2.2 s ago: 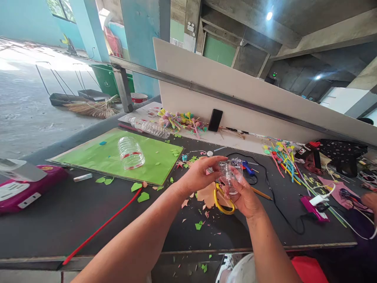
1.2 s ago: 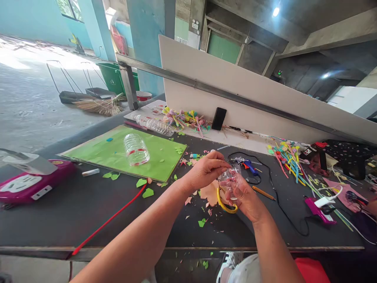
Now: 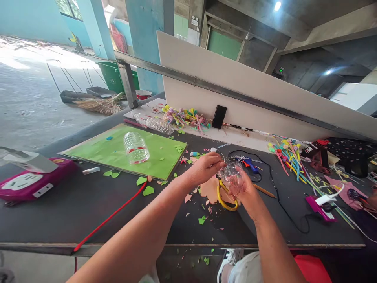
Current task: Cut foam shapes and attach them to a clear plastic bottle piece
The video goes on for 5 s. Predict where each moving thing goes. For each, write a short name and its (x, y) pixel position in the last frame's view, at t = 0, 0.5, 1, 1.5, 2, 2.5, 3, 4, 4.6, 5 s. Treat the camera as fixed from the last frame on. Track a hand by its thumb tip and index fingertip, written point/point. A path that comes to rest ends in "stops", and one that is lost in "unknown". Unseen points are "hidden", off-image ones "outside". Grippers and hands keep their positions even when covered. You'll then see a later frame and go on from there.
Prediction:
clear cut plastic bottle top: (232, 179) (231, 179) (230, 180) (230, 183) (230, 180) (238, 169) (236, 169) (241, 167) (241, 164) (244, 163)
left hand: (225, 164)/(225, 169) (223, 166)/(226, 167) (223, 168)/(223, 174) (221, 171)/(226, 175) (227, 175)/(226, 175) (227, 165)/(228, 157) (241, 181)/(233, 157) (240, 181)/(243, 169) (238, 176)/(237, 166) (239, 177)/(236, 171)
right hand: (230, 185)/(235, 167) (230, 186)/(235, 168) (230, 189)/(234, 168) (237, 188)/(227, 172) (231, 187)/(229, 170) (237, 177)/(245, 164) (230, 178)/(247, 163) (238, 180)/(254, 161) (236, 177)/(237, 171) (238, 176)/(237, 169)

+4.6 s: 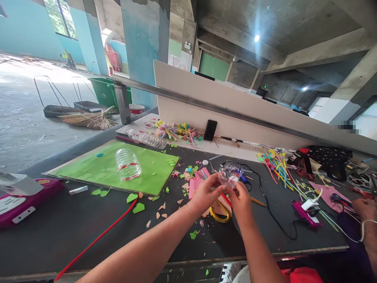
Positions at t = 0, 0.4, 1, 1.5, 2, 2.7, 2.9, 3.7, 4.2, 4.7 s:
clear cut plastic bottle top: (230, 175) (232, 174) (234, 173) (232, 177) (228, 176) (255, 178) (254, 177) (259, 178) (248, 176) (250, 174)
left hand: (227, 186)/(226, 177) (228, 188)/(226, 182) (223, 173)/(223, 172) (218, 178)/(218, 178) (205, 157)/(204, 160) (230, 182)/(230, 181) (228, 183)/(231, 182) (223, 172)/(223, 177) (227, 170)/(228, 175) (217, 185)/(224, 178)
right hand: (225, 188)/(226, 182) (227, 187)/(226, 180) (234, 188)/(231, 183) (238, 188)/(232, 187) (233, 185)/(229, 182) (238, 183)/(243, 176) (243, 183)/(244, 177) (246, 185)/(242, 176) (233, 183)/(236, 175) (238, 186)/(237, 176)

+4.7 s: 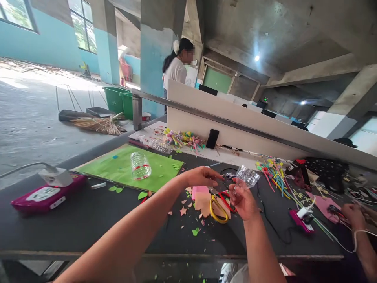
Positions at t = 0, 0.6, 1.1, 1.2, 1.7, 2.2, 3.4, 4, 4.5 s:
clear cut plastic bottle top: (247, 178) (236, 184) (234, 183) (234, 183) (242, 184) (240, 187) (244, 183) (243, 182) (240, 182)
left hand: (218, 185)/(224, 180) (211, 179)/(212, 181) (210, 178)/(211, 181) (210, 179)/(210, 182) (205, 173)/(207, 176) (202, 173)/(204, 176) (220, 195)/(223, 196) (219, 189)/(221, 190) (220, 197)/(220, 199)
right hand: (236, 188)/(236, 179) (233, 198)/(233, 192) unknown

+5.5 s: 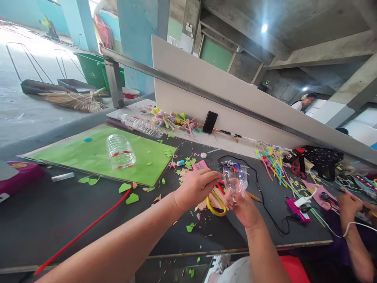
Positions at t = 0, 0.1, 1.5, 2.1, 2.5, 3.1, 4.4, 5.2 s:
clear cut plastic bottle top: (235, 180) (236, 180) (228, 182) (227, 183) (226, 184) (226, 181) (227, 182) (227, 187)
left hand: (218, 179)/(223, 177) (218, 179)/(222, 177) (218, 184)/(222, 183) (218, 184)/(222, 186) (220, 189)/(224, 190) (215, 187)/(224, 183) (216, 182)/(219, 179) (213, 184)/(215, 185)
right hand: (238, 193)/(230, 184) (240, 192)/(229, 184) (229, 193)/(224, 182) (230, 190)/(225, 180) (225, 190)/(225, 177) (234, 182)/(231, 176) stops

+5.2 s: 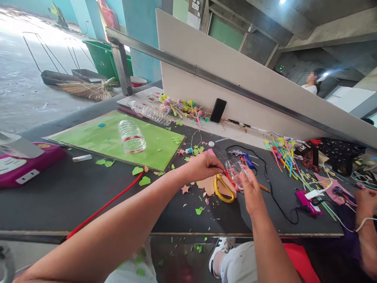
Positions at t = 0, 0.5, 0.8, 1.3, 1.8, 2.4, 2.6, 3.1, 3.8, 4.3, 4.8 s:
clear cut plastic bottle top: (236, 175) (236, 171) (236, 171) (236, 172) (237, 172) (247, 168) (254, 168) (282, 171) (271, 168) (249, 174) (240, 178)
left hand: (222, 171)/(224, 173) (223, 166)/(227, 167) (222, 164)/(227, 164) (222, 165)/(228, 161) (225, 168)/(228, 164) (226, 169)/(231, 167) (226, 163)/(231, 163) (244, 97)/(239, 94) (254, 154)/(248, 158) (234, 163)/(234, 166) (226, 170)/(227, 165)
right hand: (242, 171)/(241, 165) (244, 169)/(242, 165) (244, 170)/(241, 164) (245, 170)/(241, 164) (246, 169)/(241, 165) (256, 168)/(244, 163) (264, 168)/(251, 161) (293, 175)/(286, 161) (270, 175)/(282, 164) (245, 187)/(266, 171) (239, 191)/(257, 172)

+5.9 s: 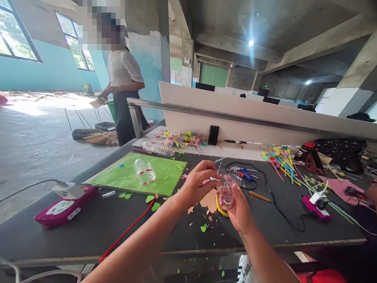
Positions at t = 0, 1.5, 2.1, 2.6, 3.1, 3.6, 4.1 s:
clear cut plastic bottle top: (227, 189) (230, 187) (230, 191) (228, 183) (235, 181) (228, 181) (226, 184)
left hand: (220, 182)/(222, 180) (220, 181)/(213, 186) (218, 184)/(215, 187) (222, 173)/(225, 173) (229, 183)/(226, 169) (230, 190)/(228, 174) (218, 187)/(225, 174)
right hand: (235, 186)/(227, 177) (235, 189)/(234, 176) (234, 194)/(236, 177) (234, 190)/(237, 174) (240, 185)/(242, 173) (226, 190)/(235, 173) (229, 192)/(241, 170)

